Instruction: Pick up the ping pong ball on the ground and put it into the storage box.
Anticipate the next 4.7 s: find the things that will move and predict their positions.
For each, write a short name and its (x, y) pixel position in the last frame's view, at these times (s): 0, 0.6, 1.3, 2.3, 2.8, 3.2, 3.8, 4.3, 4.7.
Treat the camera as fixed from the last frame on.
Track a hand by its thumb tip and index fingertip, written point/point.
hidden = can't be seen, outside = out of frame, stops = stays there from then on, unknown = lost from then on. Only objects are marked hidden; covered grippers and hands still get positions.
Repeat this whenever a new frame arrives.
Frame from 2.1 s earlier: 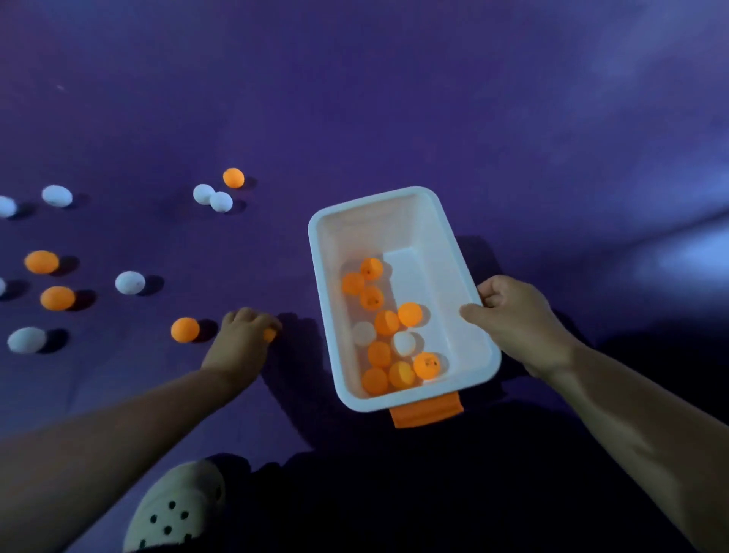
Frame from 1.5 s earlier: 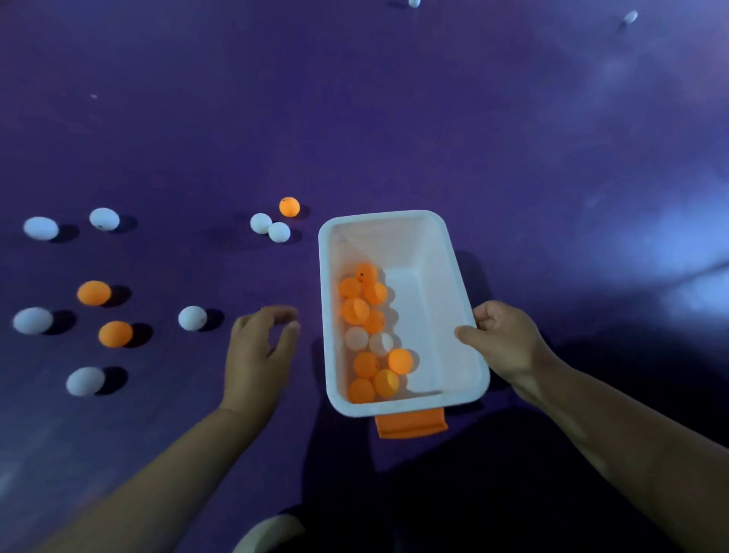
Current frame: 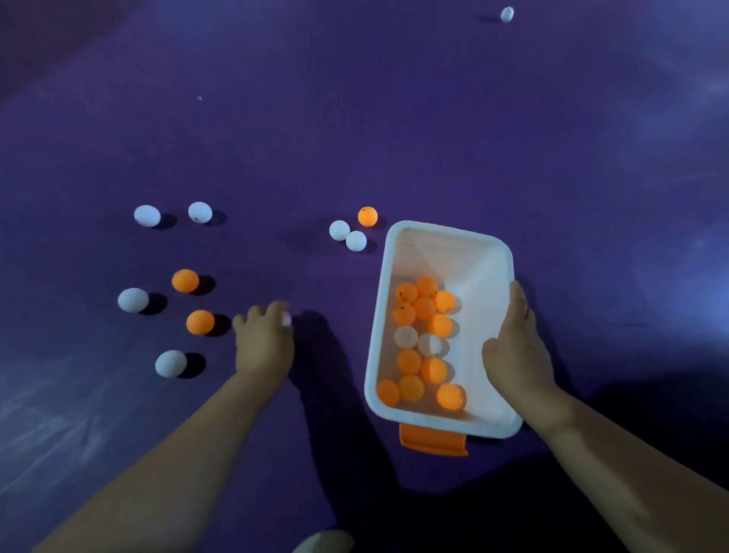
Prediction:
white storage box with orange latches: (444, 331) (444, 332) (355, 330) (359, 330) (358, 333) stops
white ping pong ball: (284, 319) (321, 296) stops
orange ping pong ball: (200, 322) (200, 322) (235, 282) hidden hidden hidden hidden hidden hidden
white ping pong ball: (171, 364) (171, 364) (171, 364) (284, 318) hidden hidden hidden hidden hidden
orange ping pong ball: (185, 280) (185, 280) (185, 280) (185, 280) (185, 280) (214, 277) hidden hidden hidden
white ping pong ball: (133, 300) (133, 300) (133, 300) (133, 300) (133, 300) (133, 300) (133, 300) (197, 274) (310, 317)
left hand: (278, 318)/(281, 301) (293, 312)/(286, 288) (227, 275)/(227, 260) (282, 316)/(279, 294) (195, 296)/(186, 263) (202, 284)/(212, 264) (186, 302)/(165, 272) (194, 274)/(186, 253) (288, 286)/(244, 232)
right hand: (491, 333)/(514, 281) (490, 331)/(513, 281) (394, 316)/(399, 261) (394, 321)/(397, 261) (393, 317)/(400, 263) (392, 315)/(399, 261) (392, 315)/(400, 261) (390, 317)/(401, 258) (380, 312)/(387, 255)

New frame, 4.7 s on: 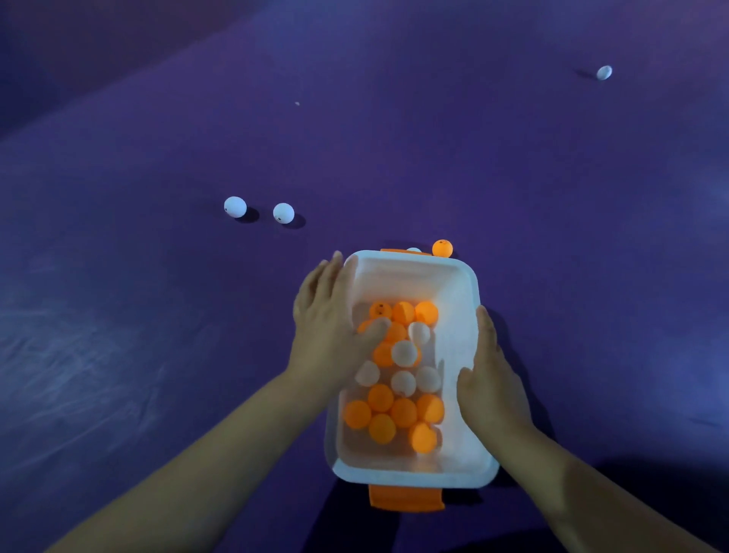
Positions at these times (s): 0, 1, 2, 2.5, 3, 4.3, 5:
white storage box with orange latches: (412, 369) (344, 363) (340, 362) (344, 362) (336, 353) (343, 358) (339, 352)
white ping pong ball: (413, 250) (413, 250) (402, 214) hidden hidden hidden hidden
white ping pong ball: hidden (422, 267) (396, 243) hidden hidden hidden hidden
white ping pong ball: (284, 213) (284, 213) (284, 213) (284, 213) (284, 213) (286, 258) hidden
left hand: (388, 317)/(353, 253) (280, 238)/(284, 234) (281, 238)/(284, 234) (279, 238)/(279, 239) (270, 217)/(288, 199) (279, 234)/(289, 219) (226, 225)/(236, 214)
right hand: (463, 358)/(484, 303) (422, 267)/(431, 251) (395, 210)/(397, 214) (390, 230)/(391, 218) (430, 262)/(433, 231) (359, 265)/(357, 240) (360, 255)/(354, 235)

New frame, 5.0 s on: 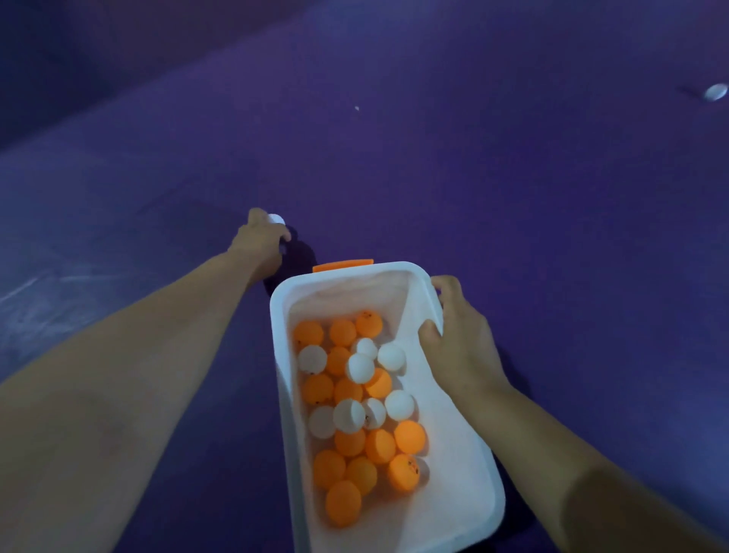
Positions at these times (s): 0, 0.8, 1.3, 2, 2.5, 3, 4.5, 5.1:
white storage box with orange latches: (382, 408) (393, 392) (312, 296) outside hidden outside outside outside
left hand: (270, 249)/(282, 236) (294, 397)/(276, 354) (191, 282)/(181, 282) unknown
right hand: (429, 315)/(425, 290) (416, 350)/(422, 338) (350, 243)/(347, 247) unknown

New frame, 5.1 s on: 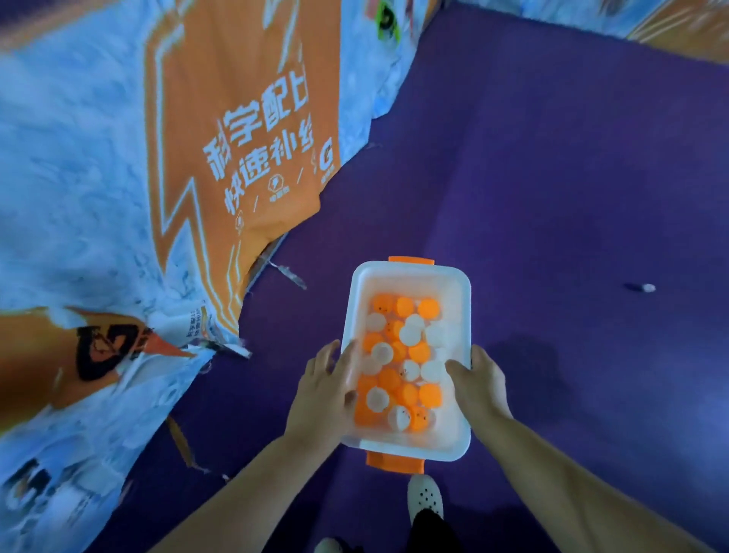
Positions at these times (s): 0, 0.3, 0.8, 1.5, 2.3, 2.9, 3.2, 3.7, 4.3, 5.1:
white storage box with orange latches: (407, 360) (527, 330) (727, 250) outside outside (727, 172) (677, 205) (647, 226) outside outside
white ping pong ball: (648, 287) (648, 287) (648, 287) (648, 287) (648, 287) (648, 287) (648, 287) (644, 284) outside hidden
left hand: (356, 383)/(354, 333) (468, 335)/(458, 283) (666, 233)/(660, 236) outside outside (712, 158)/(708, 159) (666, 194)/(662, 195) (637, 215)/(634, 216) outside outside
right hand: (453, 361)/(451, 360) (574, 343)/(571, 347) outside outside outside outside (684, 262)/(679, 264) (646, 283)/(647, 283) outside outside

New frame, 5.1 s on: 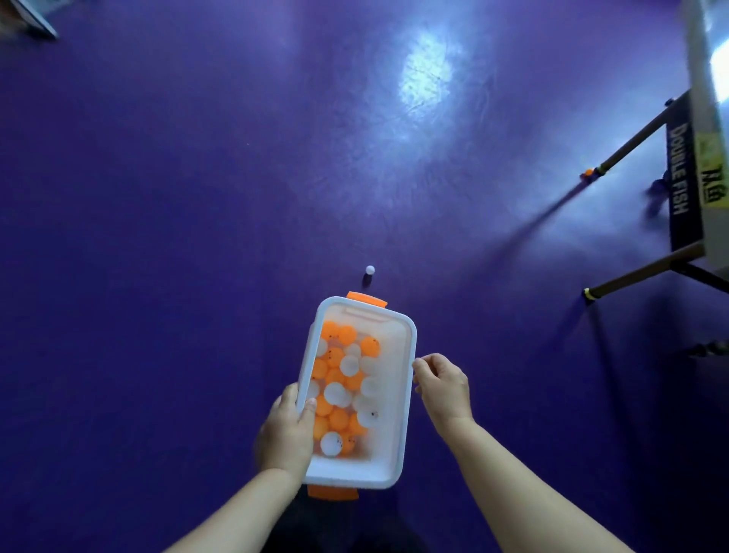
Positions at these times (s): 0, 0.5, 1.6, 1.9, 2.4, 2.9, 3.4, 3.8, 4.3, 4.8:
white storage box with orange latches: (355, 392) (367, 221) (326, 218) (327, 221) (346, 181) (360, 104) (431, 47) (491, 4) outside outside
white ping pong ball: (370, 270) (370, 270) (370, 270) (367, 271) (375, 181) hidden hidden hidden hidden hidden
left hand: (309, 394)/(302, 384) (337, 217)/(330, 221) (314, 221)/(312, 222) (313, 224)/(313, 222) (330, 182)/(327, 183) (335, 97)/(330, 103) (406, 39)/(407, 41) outside outside outside
right hand: (418, 363)/(411, 375) (435, 218)/(429, 222) (369, 258)/(371, 252) (369, 267)/(367, 265) (369, 173)/(376, 173) (402, 102)/(409, 98) (468, 48)/(469, 44) (526, 12)/(522, 11) outside (623, 4)/(617, 1)

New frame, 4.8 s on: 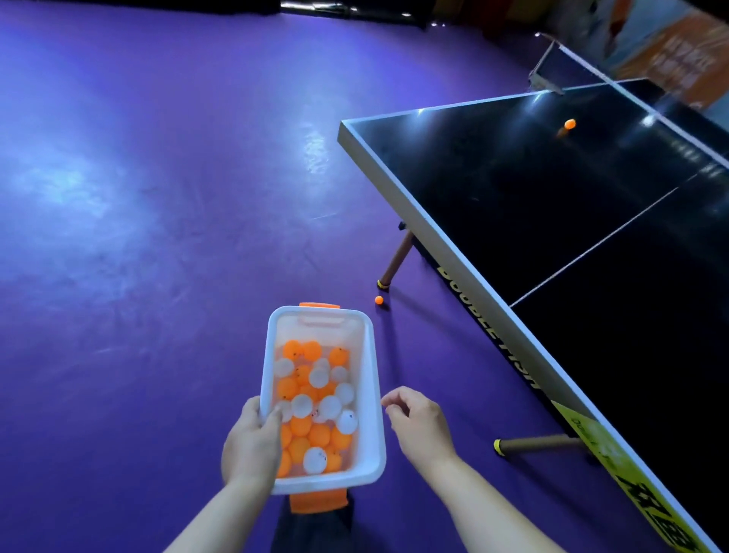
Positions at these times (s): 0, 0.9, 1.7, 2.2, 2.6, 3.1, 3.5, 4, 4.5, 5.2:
white storage box with orange latches: (322, 398) (319, 261) (317, 276) (313, 270) (304, 231) (269, 131) (286, 70) (325, 15) outside (426, 10)
orange ping pong ball: (379, 300) (379, 300) (376, 295) (350, 269) (316, 241) (294, 158) (308, 97) (342, 38) (362, 38) (430, 42)
left hand: (275, 403)/(277, 412) (299, 266)/(299, 270) (303, 281)/(304, 283) (299, 274)/(299, 278) (285, 237)/(287, 239) (241, 136)/(245, 141) (255, 69)/(258, 71) (300, 13)/(300, 12) outside (414, 7)/(408, 0)
right hand: (396, 409)/(382, 410) (371, 265)/(364, 264) (366, 300)/(368, 293) (344, 264)/(347, 263) (316, 227)/(322, 233) (304, 141)/(299, 140) (317, 88)/(312, 84) (349, 34)/(345, 19) (365, 28)/(364, 23) (431, 34)/(431, 25)

